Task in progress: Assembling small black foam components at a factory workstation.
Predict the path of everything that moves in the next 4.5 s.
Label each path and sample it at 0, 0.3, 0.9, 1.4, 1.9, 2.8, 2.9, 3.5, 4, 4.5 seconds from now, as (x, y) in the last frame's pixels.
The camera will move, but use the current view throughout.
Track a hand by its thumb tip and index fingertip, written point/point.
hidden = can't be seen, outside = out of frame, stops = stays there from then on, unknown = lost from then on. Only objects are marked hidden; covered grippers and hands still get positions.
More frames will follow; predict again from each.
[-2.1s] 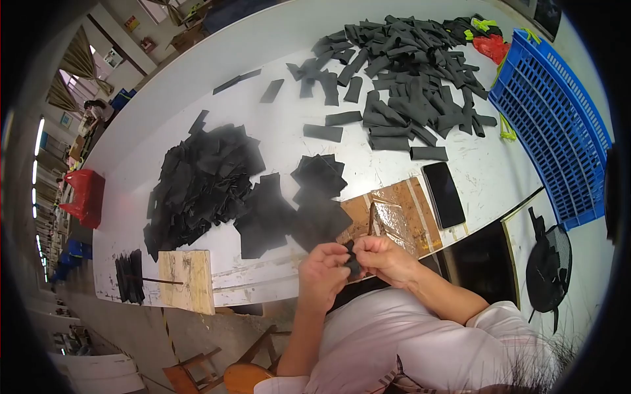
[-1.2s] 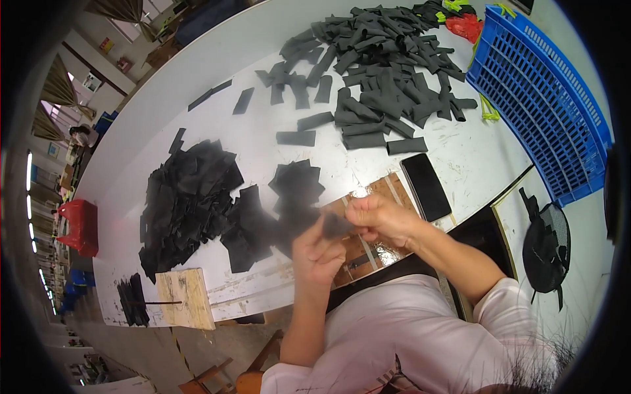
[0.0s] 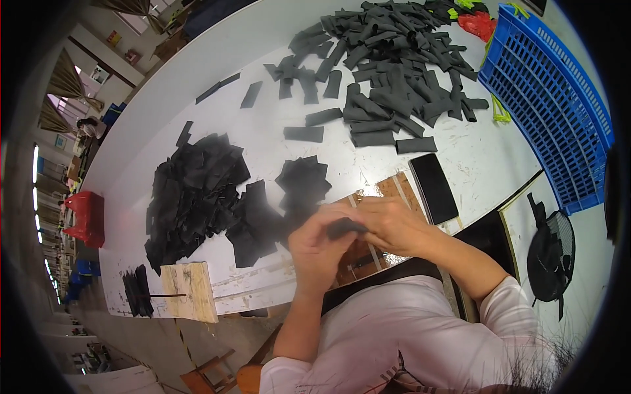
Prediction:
black fabric sleeve: (345, 228) (356, 225) (338, 231) (371, 125) hidden hidden hidden hidden hidden hidden
black fabric sleeve: hidden hidden hidden hidden hidden (303, 248) (303, 249) (302, 246) (304, 261) (324, 286)
left hand: (344, 226)/(341, 210) (359, 230)/(360, 224) (307, 232)/(314, 225) (272, 212)/(269, 205) (262, 207)/(256, 206) (299, 281)/(301, 269) (299, 281)/(300, 270) (300, 263)/(293, 261) (305, 267)/(295, 254) (322, 290)/(315, 262)
right hand: (360, 229)/(361, 225) (367, 234)/(367, 230) (359, 237)/(363, 232) (357, 170)/(363, 183) (326, 267)/(328, 264) (310, 236)/(301, 239) (310, 236)/(301, 239) (315, 263)/(311, 257) (310, 264)/(314, 267) (323, 263)/(324, 266)

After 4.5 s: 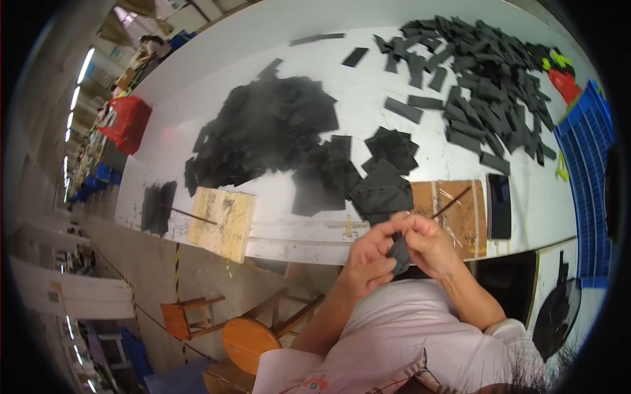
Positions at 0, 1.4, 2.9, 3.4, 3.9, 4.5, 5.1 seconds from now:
black fabric sleeve: (399, 253) (452, 212) (444, 199) (430, 203) (447, 203) (435, 204) hidden
left hand: (397, 257)/(399, 227) (444, 206)/(441, 184) (453, 205)/(457, 196) (422, 193)/(425, 183) (454, 210)/(457, 203) (425, 189)/(428, 189) (365, 163)/(363, 161)
right hand: (407, 230)/(405, 233) (444, 188)/(445, 202) (444, 216)/(441, 207) (438, 218)/(443, 215) (446, 218)/(447, 216) (440, 217)/(445, 214) (422, 255)/(424, 252)

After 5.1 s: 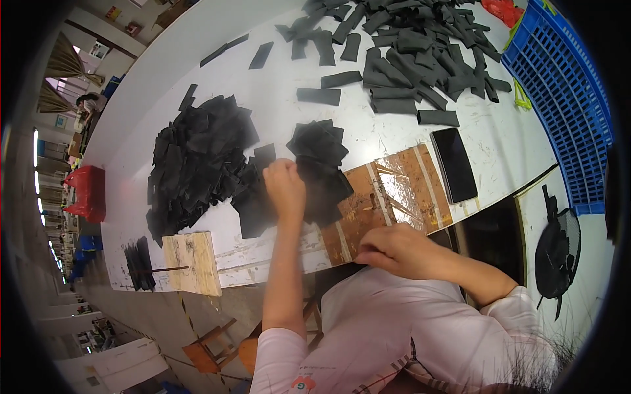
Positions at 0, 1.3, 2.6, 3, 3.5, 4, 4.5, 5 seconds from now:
black fabric sleeve: hidden (314, 201) (319, 216) (317, 235) (319, 229) (319, 231) (351, 235) (355, 225)
left hand: (293, 168)/(291, 166) (307, 217)/(294, 214) (304, 233)/(309, 231) (306, 237)/(307, 231) (315, 231)/(309, 226) (311, 231)/(305, 224) (347, 242)/(342, 231) (327, 207)/(347, 183)
right hand: (367, 254)/(370, 249) (313, 213)/(328, 214) (338, 224)/(332, 217) (332, 251)/(332, 233) (333, 233)/(335, 229) (325, 235)/(329, 243) (364, 239)/(369, 233) (369, 188)/(376, 198)

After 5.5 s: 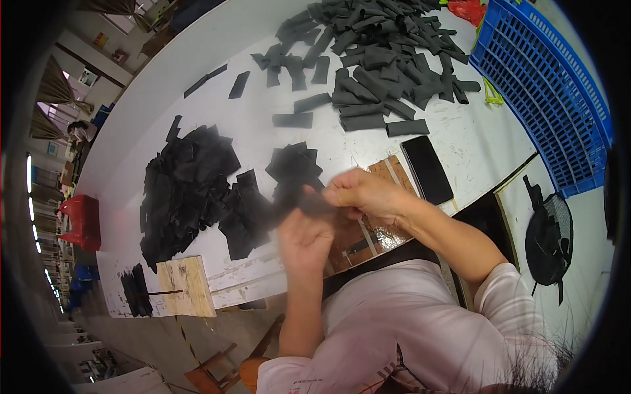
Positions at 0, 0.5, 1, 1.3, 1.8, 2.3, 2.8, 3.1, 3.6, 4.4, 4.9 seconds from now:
black fabric sleeve: (314, 204) (338, 216) (307, 210) (336, 214) (337, 214) (327, 217) hidden hidden hidden hidden hidden
black fabric sleeve: hidden hidden hidden hidden hidden hidden hidden (298, 156) (308, 235) (313, 237) (313, 239)
left hand: (300, 204)/(307, 188) (329, 214)/(326, 199) (303, 221)/(305, 215) (353, 211)/(348, 202) (315, 218)/(315, 203) (296, 215)/(304, 209) (291, 162)/(275, 166) (294, 157)/(288, 162) (294, 228)/(290, 225) (298, 265)/(297, 257) (301, 260)/(297, 251)
right hand: (328, 198)/(340, 207) (339, 200)/(345, 212) (344, 219)/(350, 208) (355, 217)/(361, 212) (349, 215)/(357, 209) (346, 224)/(354, 218) (371, 190)/(378, 208) (361, 228)/(366, 241) (305, 233)/(300, 233) (314, 229)/(307, 230) (325, 245)/(331, 242)

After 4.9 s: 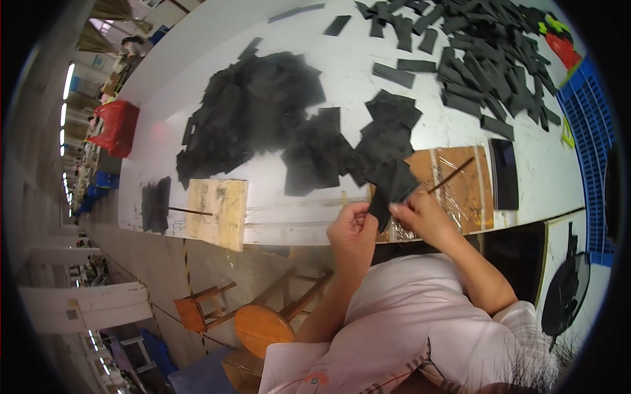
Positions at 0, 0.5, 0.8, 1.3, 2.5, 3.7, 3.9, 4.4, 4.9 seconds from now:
black fabric sleeve: (389, 197) (384, 196) (387, 206) (410, 235) (431, 177) (449, 179) (428, 169) (418, 154) hidden
left hand: (371, 215)/(371, 204) (381, 208)/(374, 200) (383, 213)/(379, 200) (405, 239)/(410, 211) (419, 177)/(433, 157) (458, 173)/(460, 161) (414, 153)/(420, 153) (410, 134)/(401, 125) (369, 106)/(366, 106)
right hand: (397, 208)/(401, 208) (395, 210)/(395, 202) (395, 211)/(395, 210) (418, 210)/(418, 216) (436, 162)/(438, 178) (448, 181)/(443, 174) (444, 186)/(444, 179) (447, 176)/(452, 172) (459, 187)/(453, 199)

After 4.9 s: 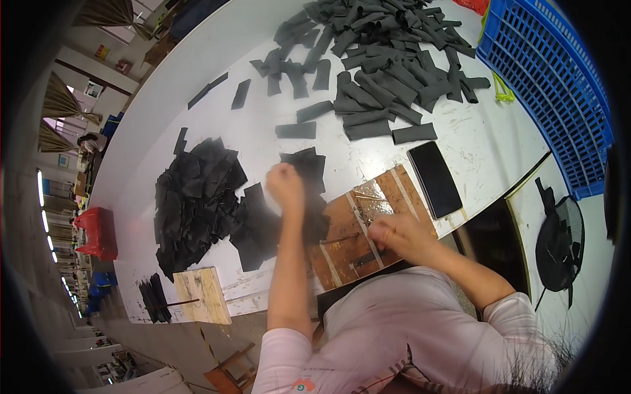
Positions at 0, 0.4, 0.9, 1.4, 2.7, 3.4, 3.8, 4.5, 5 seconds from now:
black fabric sleeve: hidden (294, 230) (319, 252) (325, 248) (324, 258) (340, 276) (321, 275) (332, 227) (342, 242)
left hand: (289, 168)/(287, 169) (275, 246)/(277, 235) (300, 271)/(305, 266) (310, 266)/(311, 261) (315, 263)/(307, 251) (334, 280)/(329, 262) (299, 263)/(299, 235) (312, 218)/(318, 203) (328, 242)/(328, 219)
right hand: (374, 230)/(378, 237) (311, 268)/(311, 248) (335, 266)/(335, 258) (342, 267)/(344, 261) (329, 262)/(331, 264) (343, 269)/(345, 265) (328, 246)/(341, 242) (338, 214)/(346, 228) (345, 222)/(352, 231)

